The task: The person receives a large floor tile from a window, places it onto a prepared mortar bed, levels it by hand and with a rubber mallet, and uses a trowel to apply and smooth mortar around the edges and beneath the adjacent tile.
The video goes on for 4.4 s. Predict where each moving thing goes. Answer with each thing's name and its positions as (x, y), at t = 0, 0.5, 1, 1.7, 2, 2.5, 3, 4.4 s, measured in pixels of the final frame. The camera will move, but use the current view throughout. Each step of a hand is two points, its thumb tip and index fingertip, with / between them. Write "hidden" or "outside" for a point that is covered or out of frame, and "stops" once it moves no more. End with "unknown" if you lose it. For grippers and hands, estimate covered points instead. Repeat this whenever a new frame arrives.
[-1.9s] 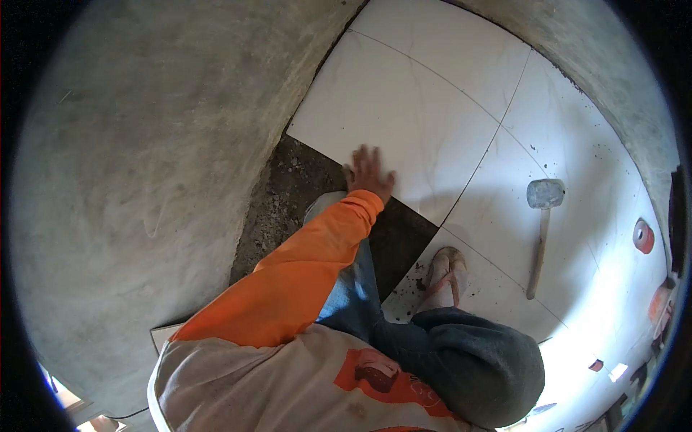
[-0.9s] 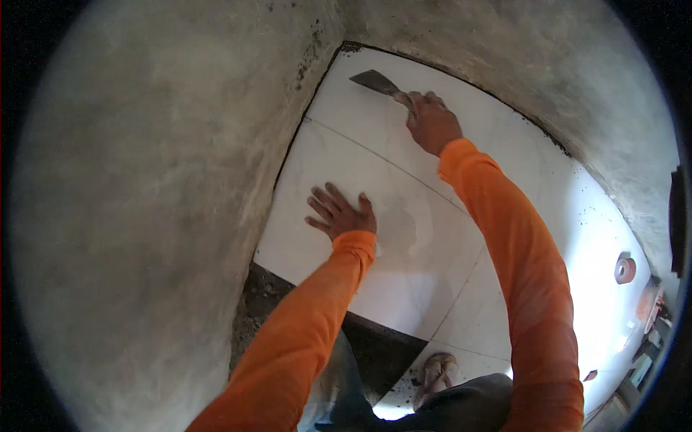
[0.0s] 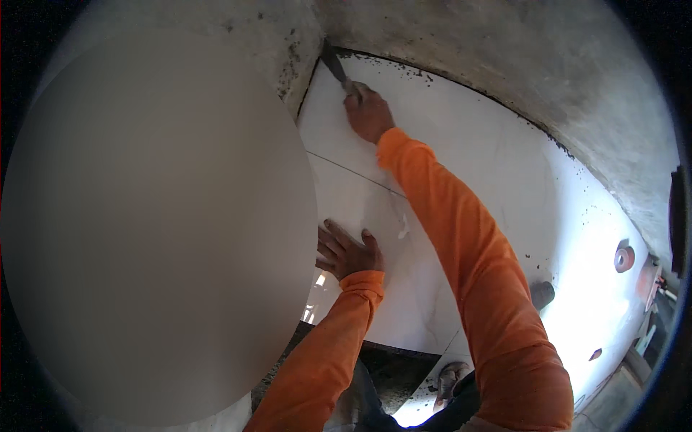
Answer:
metal putty knife with wooden handle: (344, 79) (351, 72) (350, 65) (370, 80) (351, 65) (358, 73) (360, 68) (434, 79)
right hand: (347, 97)/(351, 85) (359, 88)/(362, 75) (371, 80)/(368, 71) (375, 102)/(375, 81) (369, 83)/(366, 66) (375, 89)/(366, 65) (372, 86)/(370, 80) (459, 85)/(453, 79)

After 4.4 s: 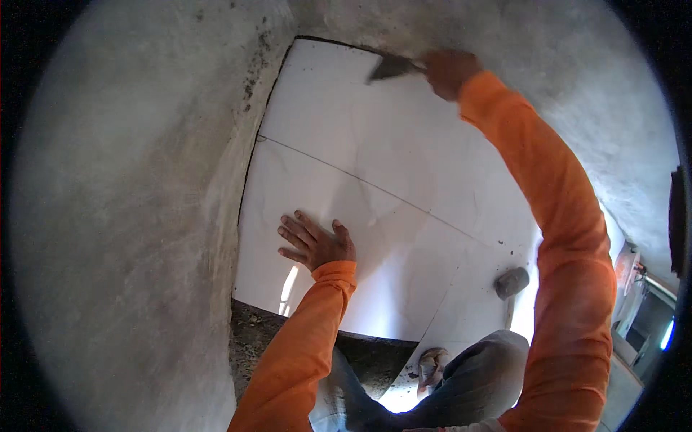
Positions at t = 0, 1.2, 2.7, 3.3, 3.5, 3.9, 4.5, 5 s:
metal putty knife with wooden handle: (411, 67) (500, 118) (545, 286) stops
rubber mallet with wooden handle: (510, 299) (510, 299) (516, 302) (485, 337) (424, 403) (444, 323) (481, 332) (490, 344)
right hand: (436, 74)/(430, 67) (520, 135)/(520, 126) (492, 326)/(506, 313) (464, 333)/(462, 341) (441, 375)/(435, 368) (447, 328)/(450, 323) (466, 329)/(467, 326) (474, 333)/(474, 335)

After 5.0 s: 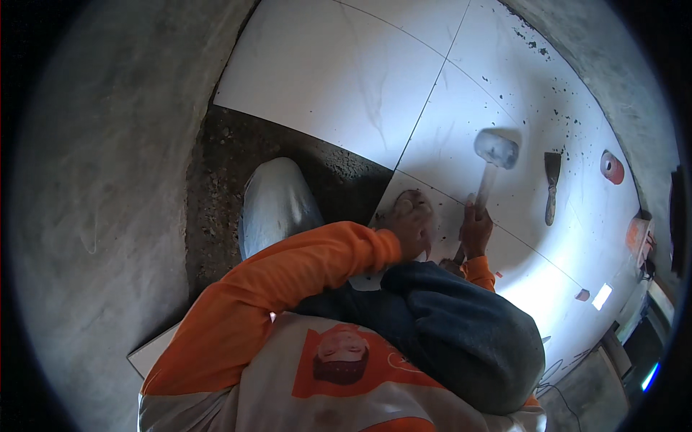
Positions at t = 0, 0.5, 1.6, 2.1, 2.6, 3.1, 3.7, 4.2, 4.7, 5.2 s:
rubber mallet with wooden handle: (488, 179) (366, 101) outside outside (459, 11) outside (551, 75) (358, 216) (289, 207) (284, 243)
left hand: (425, 235)/(431, 208) (321, 92)/(304, 73) (354, 55)/(333, 35) (363, 38)/(343, 20) (362, 29)/(340, 11) (362, 24)/(336, 9) (362, 93)/(342, 69) (377, 142)/(403, 168) (295, 132)/(318, 149) (302, 120)/(308, 141)
right hand: (471, 201)/(471, 212) (417, 147)/(427, 132) (445, 37)/(454, 35) (468, 38)/(477, 42) (479, 43)/(487, 45) (467, 22)/(476, 27) (526, 66)/(528, 76) (337, 236)/(334, 228) (289, 303)/(283, 231) (278, 271)/(285, 251)

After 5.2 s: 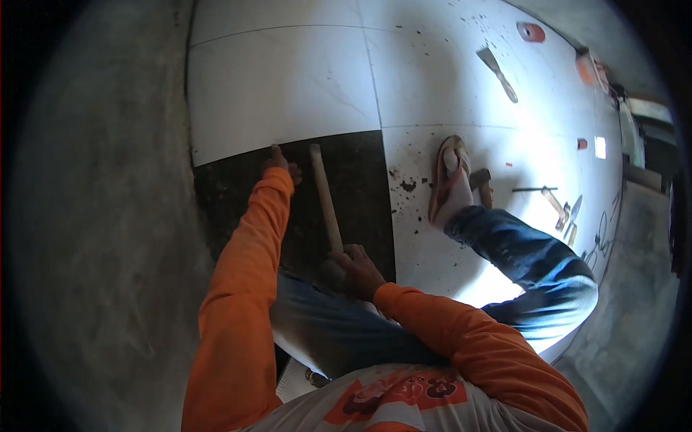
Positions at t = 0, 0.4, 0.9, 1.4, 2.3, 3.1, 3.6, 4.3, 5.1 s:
rubber mallet with wooden handle: (333, 232) (337, 226) (331, 229) (328, 223) (328, 221) (333, 217) (345, 214) (497, 113) (376, 133)
left hand: (273, 144)/(288, 160) (275, 141)/(281, 148) (275, 141)/(282, 148) (275, 140)/(283, 147) (273, 142)/(281, 152) (271, 138)/(279, 148) (270, 142)/(280, 151) (348, 96)/(328, 74) (237, 102)/(254, 103)
right hand: (335, 278)/(331, 255) (341, 268)/(334, 251) (340, 274)/(332, 259) (337, 263)/(329, 250) (339, 265)/(329, 251) (344, 264)/(335, 248) (352, 265)/(344, 246) (509, 171)/(508, 136) (455, 120)/(401, 125)

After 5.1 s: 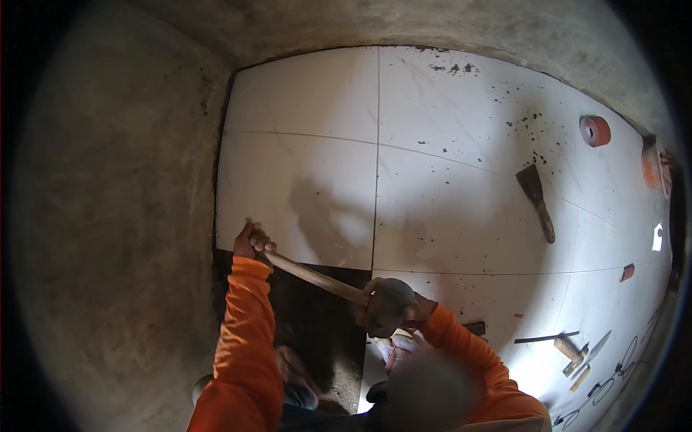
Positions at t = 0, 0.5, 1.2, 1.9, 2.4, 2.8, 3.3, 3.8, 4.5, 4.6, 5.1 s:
rubber mallet with wooden handle: (344, 291) (299, 320) (301, 322) (293, 310) (295, 313) (286, 314) (287, 322) (293, 302) (303, 302) (296, 308) (311, 306)
left hand: (245, 217)/(256, 224) (246, 225)/(258, 244) (260, 275)/(260, 282) (252, 242)/(264, 249) stops
right hand: (411, 310)/(362, 294) (298, 325)/(305, 321) (293, 333)/(303, 337) (287, 314)/(293, 327) (288, 312)/(293, 328) (278, 323)/(286, 331) (278, 325)/(288, 339) (286, 303)/(296, 321) (290, 308)/(300, 324) (288, 309)/(298, 325) (300, 312)/(305, 325)

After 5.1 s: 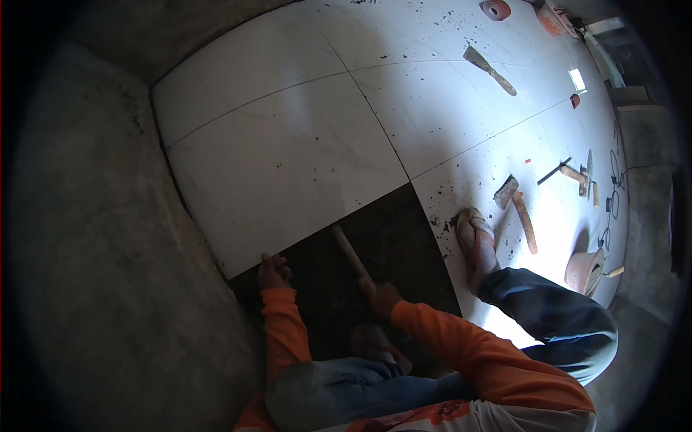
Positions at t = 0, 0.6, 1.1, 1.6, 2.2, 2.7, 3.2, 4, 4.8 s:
rubber mallet with wooden handle: (363, 274) (387, 273) (393, 252) (392, 253) (403, 264) (401, 250) (409, 265) (494, 196) (422, 224)
left hand: (261, 255)/(275, 257) (259, 252)/(272, 256) (261, 252)/(271, 255) (259, 254)/(269, 255) (262, 251)/(274, 254) (261, 254)/(273, 256) (261, 252)/(270, 254) (350, 143)/(325, 118) (399, 181)/(411, 183)
right hand: (360, 285)/(369, 298) (383, 278)/(388, 292) (392, 256)/(397, 278) (387, 260)/(395, 281) (401, 269)/(407, 279) (396, 259)/(408, 278) (403, 264)/(413, 280) (502, 178)/(482, 196) (416, 236)/(415, 242)

